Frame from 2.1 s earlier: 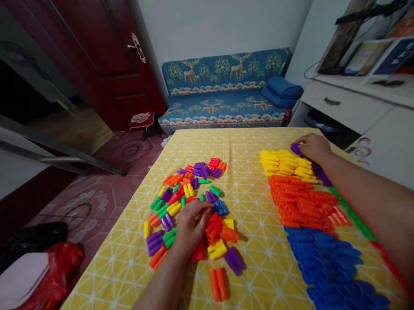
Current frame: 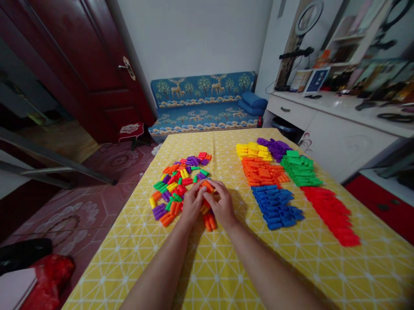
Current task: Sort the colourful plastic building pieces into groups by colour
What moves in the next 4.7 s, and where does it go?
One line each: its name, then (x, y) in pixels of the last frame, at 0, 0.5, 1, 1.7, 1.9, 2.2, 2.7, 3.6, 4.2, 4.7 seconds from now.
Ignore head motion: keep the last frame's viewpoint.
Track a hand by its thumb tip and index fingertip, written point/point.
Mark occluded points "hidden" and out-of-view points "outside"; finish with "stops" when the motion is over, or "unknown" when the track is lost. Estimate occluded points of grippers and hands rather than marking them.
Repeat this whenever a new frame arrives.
orange plastic building piece: (207, 185) (213, 186) (207, 188) (248, 173) (259, 164) (260, 167) hidden hidden hidden hidden
yellow plastic building piece: hidden hidden hidden hidden hidden hidden (202, 190) (211, 191) stops
left hand: (207, 187)/(208, 181) (210, 190)/(209, 180) (205, 191)/(208, 185) (205, 187)/(207, 183) (204, 186)/(207, 183) (204, 186)/(207, 184) (201, 194)/(203, 182) (217, 197)/(215, 187) (208, 190)/(205, 199) (205, 188)/(201, 202)
right hand: (206, 193)/(206, 181) (212, 187)/(214, 184) (210, 193)/(213, 191) (241, 177)/(244, 166) (259, 169)/(257, 158) (258, 171)/(255, 164) (206, 198)/(203, 188) (219, 188)/(220, 192) (210, 196)/(209, 184) (209, 195)/(208, 187)

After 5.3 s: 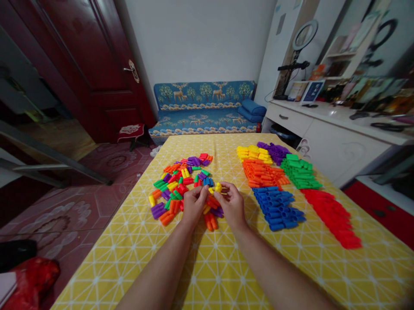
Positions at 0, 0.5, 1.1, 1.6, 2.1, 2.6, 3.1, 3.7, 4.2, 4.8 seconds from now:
yellow plastic building piece: (217, 188) (261, 154) (252, 151) (246, 154) (259, 136) (261, 147) (247, 154) (245, 152) hidden hidden
green plastic building piece: (205, 173) (205, 173) (205, 173) (205, 173) (205, 173) (205, 173) (205, 173) (205, 173) (205, 173) (205, 184)
left hand: (208, 186)/(208, 199) (209, 186)/(211, 197) (209, 186)/(210, 197) (209, 185)/(210, 198) (209, 185)/(210, 197) (208, 185)/(210, 197) (209, 185)/(211, 196) (209, 186)/(210, 198) (202, 185)/(206, 196) (200, 185)/(202, 180)
right hand: (215, 192)/(219, 186) (260, 157)/(262, 148) (252, 155)/(249, 150) (250, 156)/(244, 153) (253, 138)/(258, 137) (261, 148)/(261, 145) (250, 156)/(245, 152) (239, 153)/(235, 153) (208, 188)/(211, 175) (203, 189)/(202, 183)

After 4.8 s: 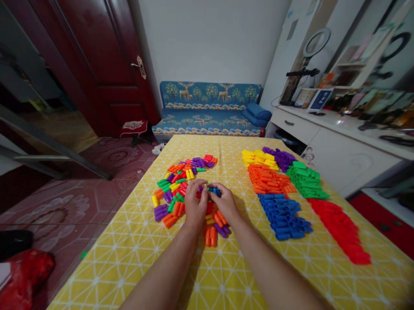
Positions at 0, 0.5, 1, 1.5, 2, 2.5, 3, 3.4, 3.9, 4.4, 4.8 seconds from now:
green plastic building piece: (210, 186) (213, 188) (205, 183) (219, 185) (301, 180) (317, 192) (312, 189) hidden hidden hidden hidden
left hand: (206, 187)/(208, 183) (210, 191)/(213, 182) (203, 185)/(202, 182) (217, 195)/(217, 189) (216, 194)/(220, 194) (216, 195)/(220, 194) (216, 194)/(220, 194) (211, 193)/(216, 189) (204, 186)/(206, 182) (208, 191)/(210, 179) (211, 189)/(210, 180)
right hand: (209, 192)/(207, 186) (214, 193)/(214, 186) (215, 187)/(214, 185) (214, 188)/(213, 180) (302, 181)/(296, 176) (318, 197)/(317, 192) (312, 190)/(313, 188) (217, 249)/(213, 208) (204, 200)/(200, 196) (215, 193)/(214, 183) (215, 187)/(219, 184)

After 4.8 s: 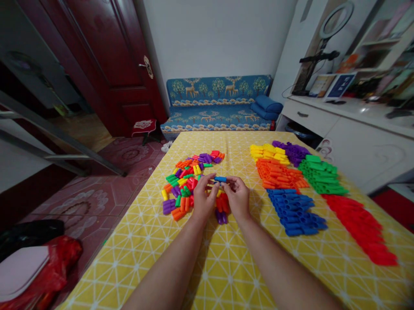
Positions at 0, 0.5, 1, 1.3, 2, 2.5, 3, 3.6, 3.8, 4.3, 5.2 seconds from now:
blue plastic building piece: (221, 179) (217, 184) (294, 190) (308, 203) (304, 202) hidden hidden hidden hidden hidden hidden
red plastic building piece: (215, 154) (215, 154) (215, 154) (215, 154) (215, 154) (215, 154) (215, 154) (217, 152) (219, 161) (227, 172) (218, 172)
red plastic building piece: hidden (240, 200) (240, 200) (240, 200) (240, 200) (221, 200) stops
left hand: (218, 183)/(216, 175) (216, 189)/(221, 187) (220, 186)/(225, 183) (220, 186)/(224, 183) (219, 186)/(224, 183) (216, 183)/(220, 179) (226, 183)/(230, 174) (223, 163)/(224, 155) (219, 166)/(225, 160) (215, 168)/(216, 161) (217, 177)/(219, 165)
right hand: (222, 182)/(226, 179) (216, 189)/(219, 181) (292, 196)/(293, 185) (307, 208)/(306, 195) (308, 200)/(306, 193) (222, 185)/(224, 176) (238, 171)/(236, 171) (240, 169)/(237, 170) (240, 169)/(236, 170) (234, 171)/(232, 169) (222, 184)/(219, 166)

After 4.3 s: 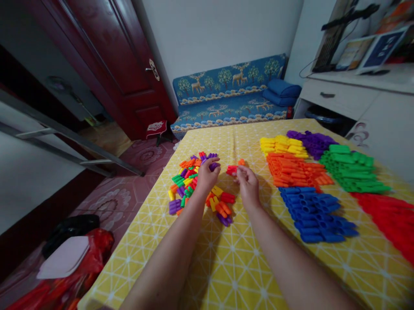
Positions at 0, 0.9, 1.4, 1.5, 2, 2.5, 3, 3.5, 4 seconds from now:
red plastic building piece: (232, 171) (222, 171) (229, 172) (228, 172) (228, 175) (229, 175) (235, 171) (409, 202) (397, 213)
left hand: (220, 167)/(221, 159) (223, 176)/(224, 163) (227, 177)/(228, 166) (227, 177)/(228, 166) (226, 179)/(230, 169) (226, 180)/(229, 170) (226, 175)/(228, 170) stops
right hand: (239, 169)/(238, 167) (228, 184)/(224, 164) (228, 176)/(232, 171) (228, 175)/(231, 172) (228, 179)/(230, 170) (229, 180)/(229, 169) (231, 176)/(238, 166) (402, 210)/(409, 190) (396, 199)/(393, 194)

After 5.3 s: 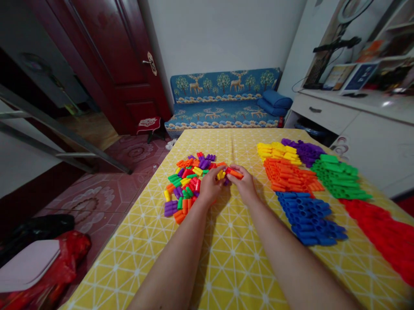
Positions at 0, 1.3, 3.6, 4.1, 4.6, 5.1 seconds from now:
red plastic building piece: (232, 171) (226, 172) (379, 259) (379, 259) (379, 259) hidden
orange plastic building pieces: (237, 175) (229, 202) (229, 202) (229, 198) (231, 195) (302, 161)
left hand: (225, 179)/(226, 166) (222, 173)/(225, 169) (223, 174)/(224, 175) stops
right hand: (229, 175)/(230, 166) (226, 174)/(224, 169) (320, 240)/(316, 215) (227, 199)/(225, 185) (231, 199)/(227, 186) (303, 160)/(300, 155)

